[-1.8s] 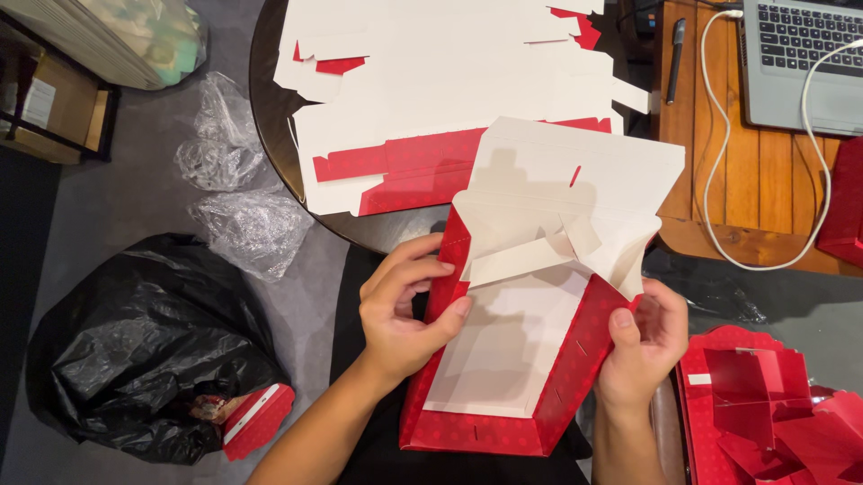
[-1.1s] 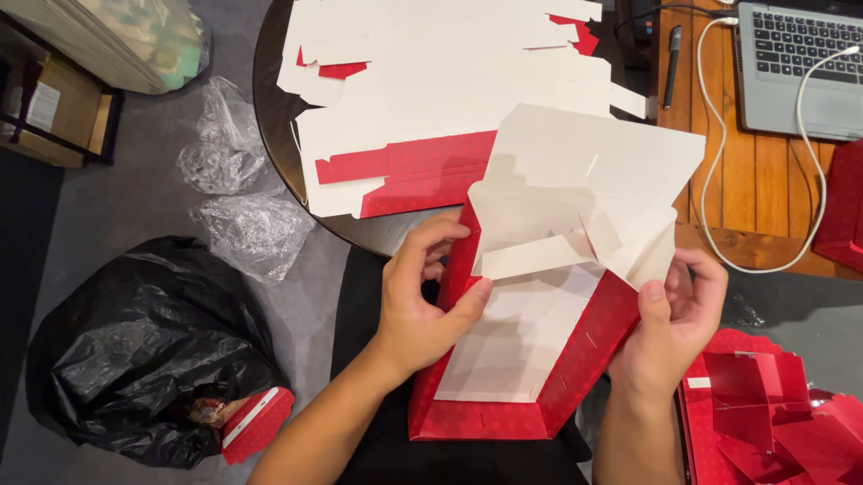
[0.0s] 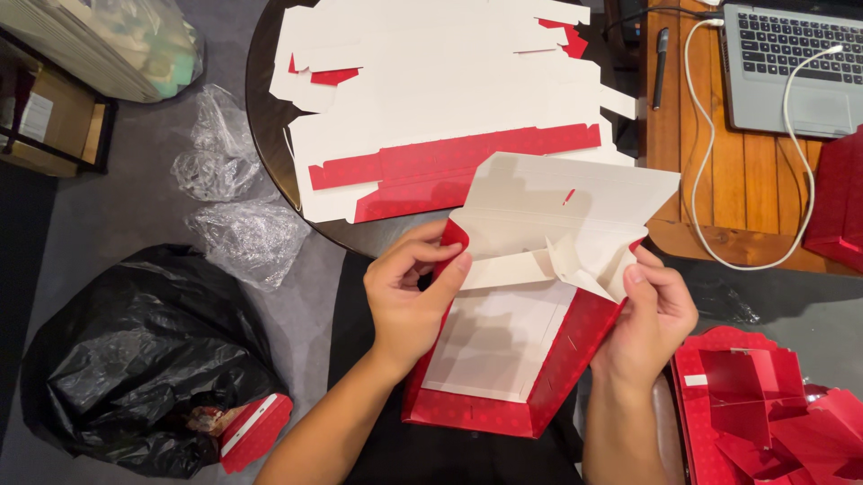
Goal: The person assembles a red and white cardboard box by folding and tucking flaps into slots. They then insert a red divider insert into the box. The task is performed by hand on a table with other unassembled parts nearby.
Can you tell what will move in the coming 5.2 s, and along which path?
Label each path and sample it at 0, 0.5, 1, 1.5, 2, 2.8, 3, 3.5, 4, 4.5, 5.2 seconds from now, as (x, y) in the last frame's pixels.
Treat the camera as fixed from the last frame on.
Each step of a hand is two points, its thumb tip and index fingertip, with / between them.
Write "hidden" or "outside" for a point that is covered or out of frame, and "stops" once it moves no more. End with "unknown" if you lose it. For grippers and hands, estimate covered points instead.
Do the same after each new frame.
partly folded red and white cardboard box: (526, 292) (519, 291) (485, 292) (482, 292) (477, 287) (470, 259) (446, 241) (452, 318) (453, 268) (529, 304) (533, 325)
left hand: (465, 259)/(458, 248) (446, 253)/(437, 247) (403, 242)/(396, 239) (400, 240)/(395, 238) (389, 234)/(385, 234) (391, 178)/(382, 179) (409, 126)/(398, 125) (458, 214)/(450, 213) (426, 161)/(421, 161) (472, 297)/(437, 208) (499, 318)/(483, 231)
right hand: (636, 270)/(631, 268) (627, 278)/(633, 259) (557, 299)/(588, 268) (550, 289)/(568, 268) (530, 313)/(573, 256) (585, 252)/(560, 203) (591, 255)/(581, 208) (546, 378)/(517, 342) (562, 334)/(583, 266) (605, 320)/(671, 233) (641, 293)/(675, 231)

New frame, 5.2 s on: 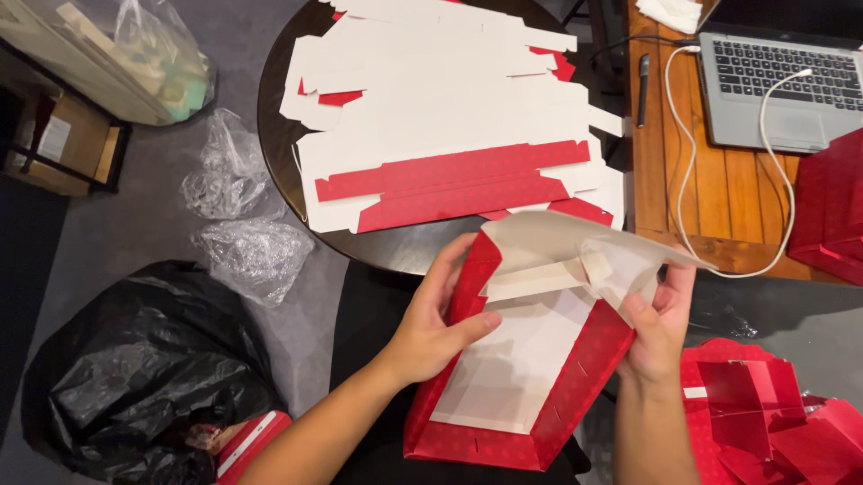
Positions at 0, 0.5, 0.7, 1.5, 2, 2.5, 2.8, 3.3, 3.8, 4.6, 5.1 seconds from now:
partly folded red and white cardboard box: (529, 330) (527, 337) (527, 335) (528, 329) (530, 326) (510, 320) (484, 312) (479, 317) (473, 328) (462, 313) (466, 313)
left hand: (495, 322)/(479, 239) (491, 314)/(480, 245) (494, 310)/(481, 244) (495, 311)/(479, 243) (494, 306)/(465, 240) (465, 285)/(456, 228) (415, 283)/(408, 230) (402, 289)/(388, 233) (399, 287)/(392, 238) (383, 282)/(378, 235) (383, 282)/(380, 231)
right hand: (632, 297)/(663, 239) (635, 297)/(655, 254) (633, 295)/(655, 252) (631, 295)/(655, 251) (630, 294)/(657, 245) (597, 294)/(628, 243) (547, 309)/(617, 229) (563, 312)/(570, 237) (563, 310)/(551, 255) (517, 336)/(560, 257) (523, 335)/(564, 294)

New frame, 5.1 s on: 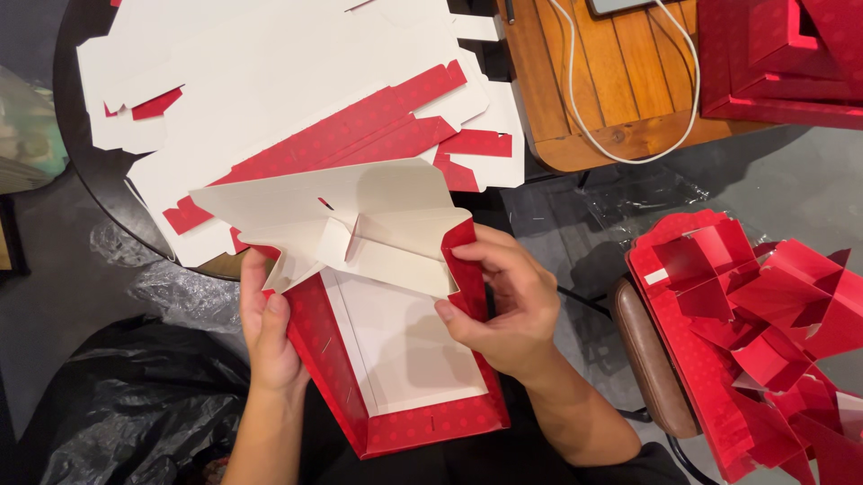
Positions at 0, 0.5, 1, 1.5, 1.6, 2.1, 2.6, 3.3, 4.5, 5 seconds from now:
partly folded red and white cardboard box: (378, 299) (378, 312) (376, 311) (384, 297) (387, 286) (423, 249) (447, 267) (393, 321) (366, 330) (365, 329)
left hand: (277, 299)/(270, 238) (278, 299)/(274, 237) (278, 298)/(277, 236) (282, 302)/(278, 237) (290, 305)/(278, 237) (403, 327)/(333, 251) (431, 340)/(374, 267) (305, 366)/(268, 280) (289, 362)/(260, 273) (290, 361)/(263, 270)
right hand: (441, 302)/(463, 249) (449, 294)/(462, 259) (450, 305)/(486, 260) (454, 302)/(502, 223) (460, 300)/(500, 213) (521, 289)/(584, 226) (549, 271)/(601, 205) (491, 362)/(519, 315) (446, 325)/(471, 305) (471, 319)/(468, 288)

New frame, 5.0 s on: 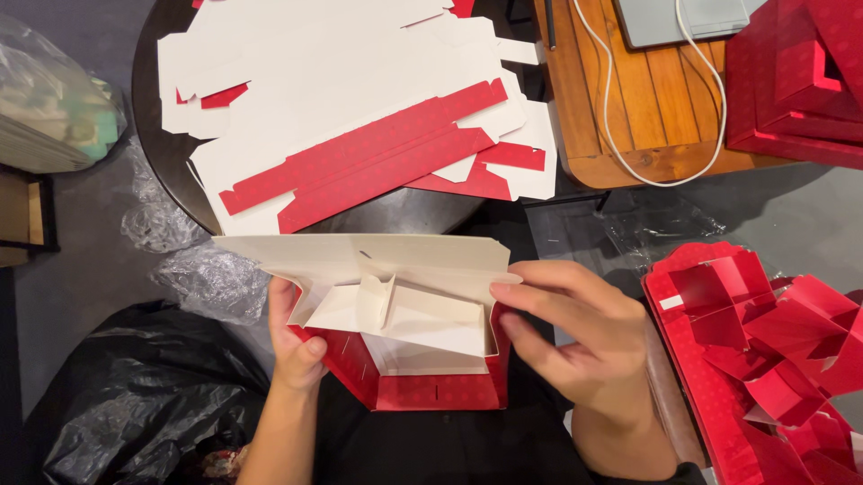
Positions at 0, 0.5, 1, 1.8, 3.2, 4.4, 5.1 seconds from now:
partly folded red and white cardboard box: (398, 318) (403, 287) (401, 282) (414, 269) (413, 278) (432, 281) (434, 296)
left hand: (320, 345)/(299, 258) (324, 303)/(308, 234) (333, 289)/(318, 231) (348, 281)/(319, 220) (354, 279)/(325, 236) (367, 270)/(329, 211) (366, 265)/(341, 229)
right hand: (504, 313)/(506, 281) (489, 252)/(481, 229) (480, 242)/(477, 226) (501, 212)/(513, 202) (483, 278)/(498, 229) (509, 249)/(524, 194) (512, 247)/(527, 199)

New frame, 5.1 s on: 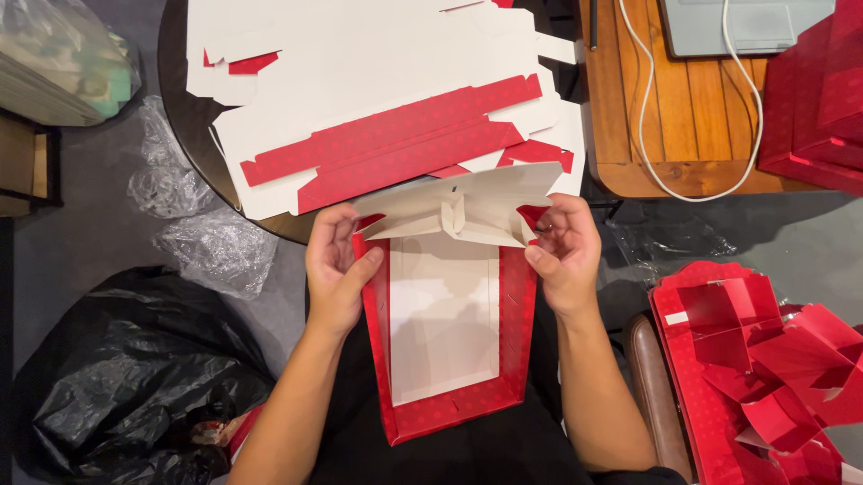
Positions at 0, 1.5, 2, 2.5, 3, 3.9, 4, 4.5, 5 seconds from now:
partly folded red and white cardboard box: (446, 290) (449, 282) (448, 281) (452, 290) (455, 305) (427, 306) (428, 306) (433, 293) (434, 288)
left hand: (381, 251)/(359, 212) (359, 251)/(363, 214) (375, 249)/(348, 199) (384, 252)/(361, 209) (393, 247)/(380, 224) (356, 256)/(351, 231) (354, 257)/(349, 227) (363, 258)/(347, 201) (365, 257)/(352, 201)
right hand: (529, 248)/(549, 200) (507, 258)/(546, 182) (519, 264)/(539, 184) (527, 260)/(544, 192) (532, 249)/(557, 208) (489, 265)/(517, 212) (489, 268)/(517, 209) (493, 265)/(548, 196) (545, 253)/(510, 214)

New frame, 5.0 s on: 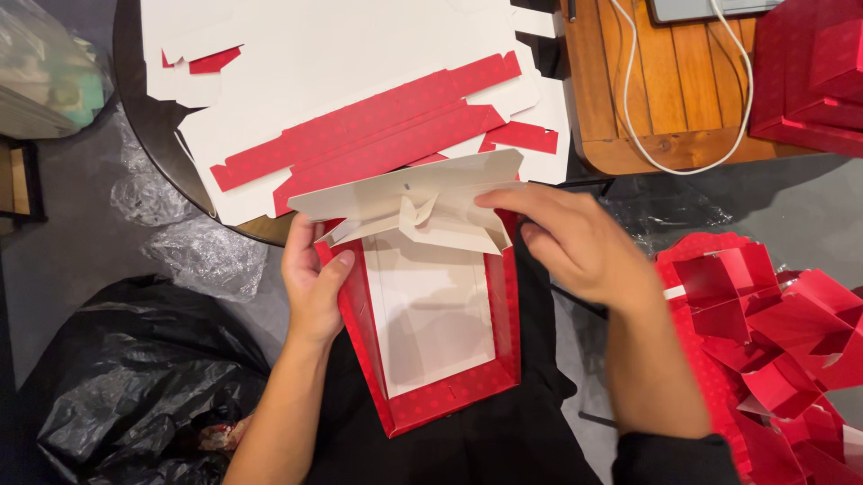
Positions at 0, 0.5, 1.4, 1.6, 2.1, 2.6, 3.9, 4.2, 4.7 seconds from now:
partly folded red and white cardboard box: (422, 283) (428, 281) (426, 283) (428, 297) (445, 307) (460, 305) (451, 321) stops
left hand: (350, 256)/(332, 199) (352, 247)/(334, 191) (348, 251)/(331, 197) (354, 249)/(347, 208) (370, 252)/(373, 218) (395, 256)/(390, 209) (353, 301)/(363, 261) (359, 310)/(366, 259) (365, 309)/(375, 262)
right hand: (532, 240)/(493, 202) (514, 228)/(509, 239) (486, 264)/(513, 176) (490, 251)/(503, 204) (511, 227)/(524, 205) (555, 207)/(563, 196) (531, 206)/(531, 193) (535, 208)/(533, 194) (540, 211)/(540, 193)

